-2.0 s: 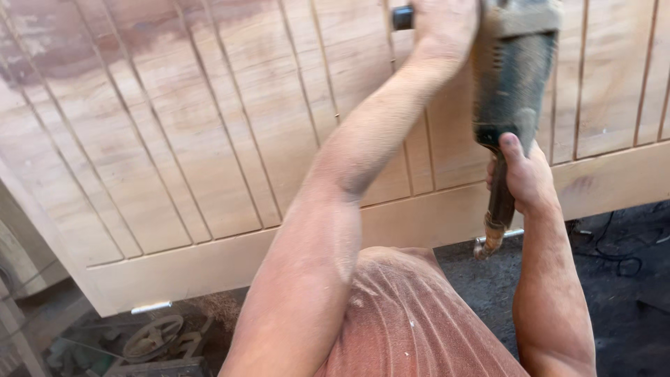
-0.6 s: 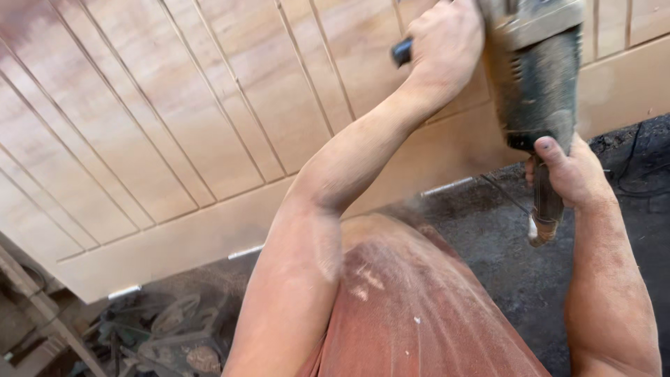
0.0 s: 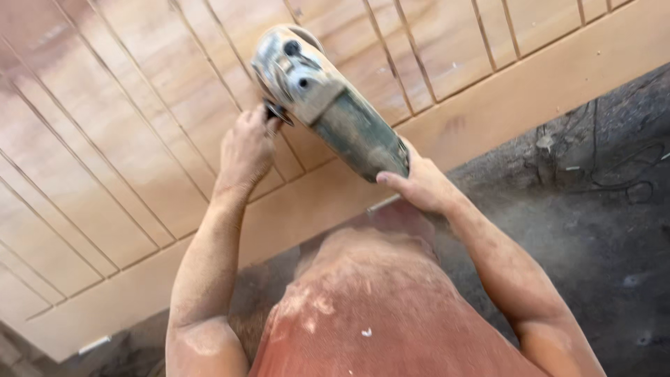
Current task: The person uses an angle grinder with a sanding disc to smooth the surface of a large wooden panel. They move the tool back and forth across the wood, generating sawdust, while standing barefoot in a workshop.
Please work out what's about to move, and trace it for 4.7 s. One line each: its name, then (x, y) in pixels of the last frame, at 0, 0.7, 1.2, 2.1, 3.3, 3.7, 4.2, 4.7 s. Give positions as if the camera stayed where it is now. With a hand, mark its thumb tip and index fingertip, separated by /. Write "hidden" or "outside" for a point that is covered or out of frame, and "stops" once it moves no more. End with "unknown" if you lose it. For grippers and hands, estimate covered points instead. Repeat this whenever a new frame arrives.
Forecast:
dusty green angle grinder: (340, 117) (452, 51) (322, 119) (430, 86) (365, 123) (213, 138) (182, 141) (350, 61)
left hand: (281, 118)/(270, 108) (378, 34)/(361, 26) (256, 130)/(248, 122) (346, 75)/(340, 72) (270, 103)/(266, 104) (149, 138)/(144, 139) (122, 156)/(123, 160) (270, 48)/(262, 49)
right hand: (383, 176)/(400, 133) (470, 112)/(481, 86) (362, 181)/(381, 135) (461, 149)/(477, 112) (399, 175)/(407, 158) (261, 199)/(275, 172) (227, 189)/(239, 147) (396, 139)/(404, 126)

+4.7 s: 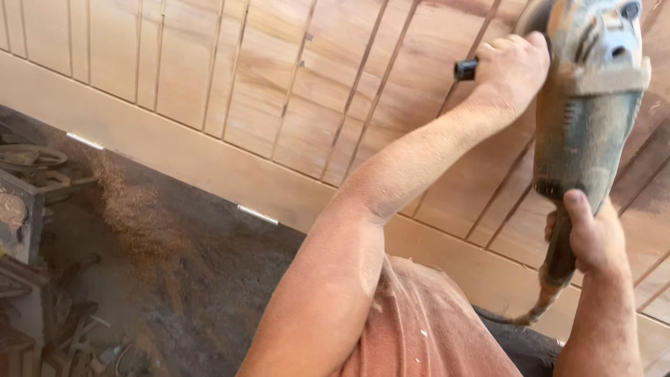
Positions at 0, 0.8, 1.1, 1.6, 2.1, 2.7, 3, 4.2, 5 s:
dusty green angle grinder: (588, 117) (338, 16) (474, 24) (632, 109) outside (615, 64) (586, 129) (593, 129) (442, 73)
left hand: (526, 56)/(518, 51) outside unknown
right hand: (568, 193)/(563, 190) (357, 93)/(383, 75) (479, 110)/(490, 103) (591, 180)/(572, 182) (408, 61)/(424, 60) (595, 148)/(584, 157) (549, 193)/(535, 193) (572, 208)/(563, 204) (462, 154)/(488, 114)

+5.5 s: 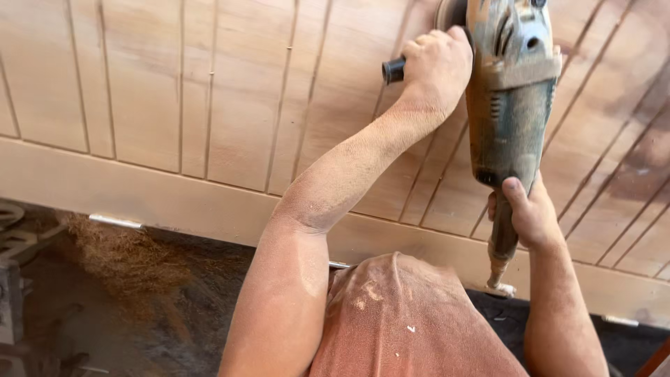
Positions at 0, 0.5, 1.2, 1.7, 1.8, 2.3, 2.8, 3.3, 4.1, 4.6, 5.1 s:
dusty green angle grinder: (513, 105) (358, 51) (527, 124) (429, 116) (388, 92) (513, 123) (508, 178) (401, 98) (593, 198) (519, 179) (590, 197)
left hand: (453, 53)/(440, 48) (269, 20)/(258, 9) (470, 68)/(462, 68) (356, 85)/(350, 75) (310, 60)/(302, 55) (445, 80)/(438, 76) (458, 127)/(453, 124) (314, 64)/(303, 45) (572, 135)/(568, 130) (463, 134)/(462, 127) (569, 145)/(566, 137)
right hand: (507, 176)/(509, 162) (384, 132)/(413, 96) (525, 190)/(523, 179) (442, 183)/(458, 155) (414, 165)/(433, 138) (519, 193)/(525, 178) (501, 235)/(498, 223) (420, 171)/(449, 135) (565, 249)/(548, 238) (518, 238)/(540, 215) (564, 247)/(552, 240)

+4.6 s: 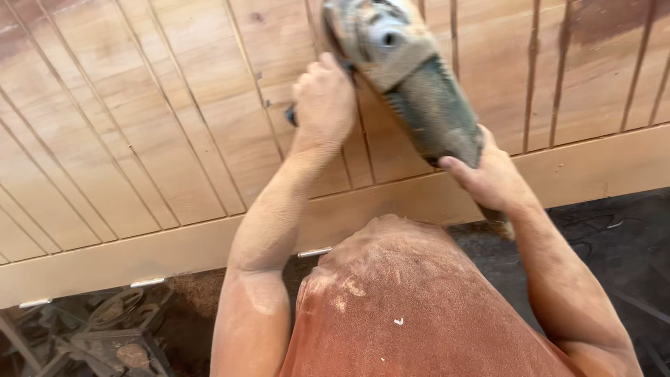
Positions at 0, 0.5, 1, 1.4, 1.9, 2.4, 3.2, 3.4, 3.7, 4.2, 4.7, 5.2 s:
dusty green angle grinder: (421, 94) (521, 77) (267, 30) outside outside (409, 52) (564, 58) (518, 71) (411, 62) (597, 108) (629, 142) (482, 143)
left hand: (334, 74)/(327, 68) (463, 25)/(455, 19) (188, 23)/(174, 13) outside outside (331, 23)/(327, 13) (492, 6)/(486, 6) (459, 30)/(446, 23) (330, 59)/(321, 39) (509, 67)/(502, 69) (570, 91)/(564, 91) (420, 127)/(417, 115)
right hand: (447, 161)/(478, 123) (516, 150)/(514, 145) (306, 98)/(331, 62) (422, 46)/(441, 24) (580, 68)/(573, 71) (441, 125)/(467, 96) (561, 135)/(560, 128) (528, 141)/(539, 131) (449, 134)/(479, 100) (597, 179)/(607, 170) (602, 206)/(596, 201) (516, 216)/(537, 176)

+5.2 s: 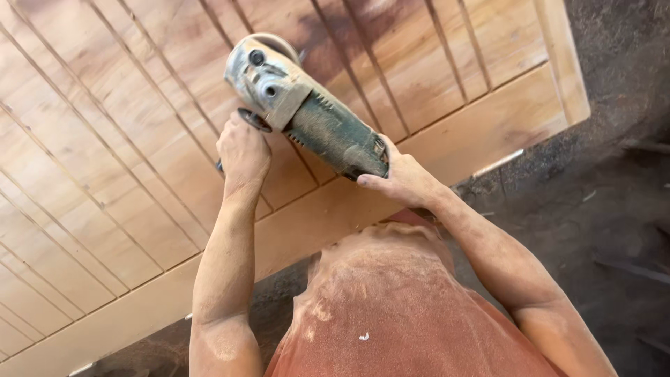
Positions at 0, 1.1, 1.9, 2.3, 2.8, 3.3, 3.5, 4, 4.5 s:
dusty green angle grinder: (314, 124) (425, 33) outside (498, 38) outside (481, 29) outside (488, 41) outside
left hand: (258, 130)/(249, 120) (357, 23)/(355, 13) outside (423, 1)/outside outside (405, 1)/(397, 1) outside (414, 12)/(409, 9) outside
right hand: (364, 181)/(383, 134) (462, 101)/(484, 74) (457, 49)/(474, 32) (508, 102)/(508, 94) (505, 36)/(502, 38) (487, 96)/(495, 88) (465, 41)/(472, 42) (495, 108)/(496, 114) (461, 14)/(468, 18)

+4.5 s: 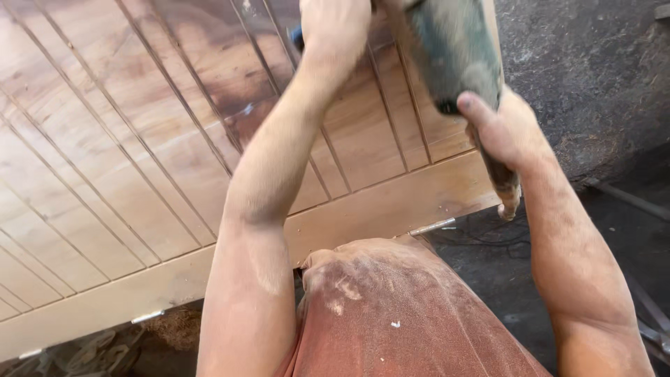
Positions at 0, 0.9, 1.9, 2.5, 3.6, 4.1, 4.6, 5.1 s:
dusty green angle grinder: (448, 29) (498, 221) (426, 203) (502, 231) (337, 221) (394, 212) (436, 212) (265, 222)
left hand: (356, 9)/(354, 9) (447, 175)/(444, 172) (376, 186)/(378, 179) (449, 184)/(446, 181) (275, 219)/(260, 201) (324, 215)/(311, 206) (371, 190)/(356, 175) (214, 222)/(206, 222)
right hand: (468, 102)/(475, 100) (492, 266)/(493, 255) (445, 268)/(466, 244) (489, 285)/(491, 278) (369, 273)/(392, 236) (430, 256)/(450, 229) (451, 262)/(457, 250) (305, 271)/(326, 237)

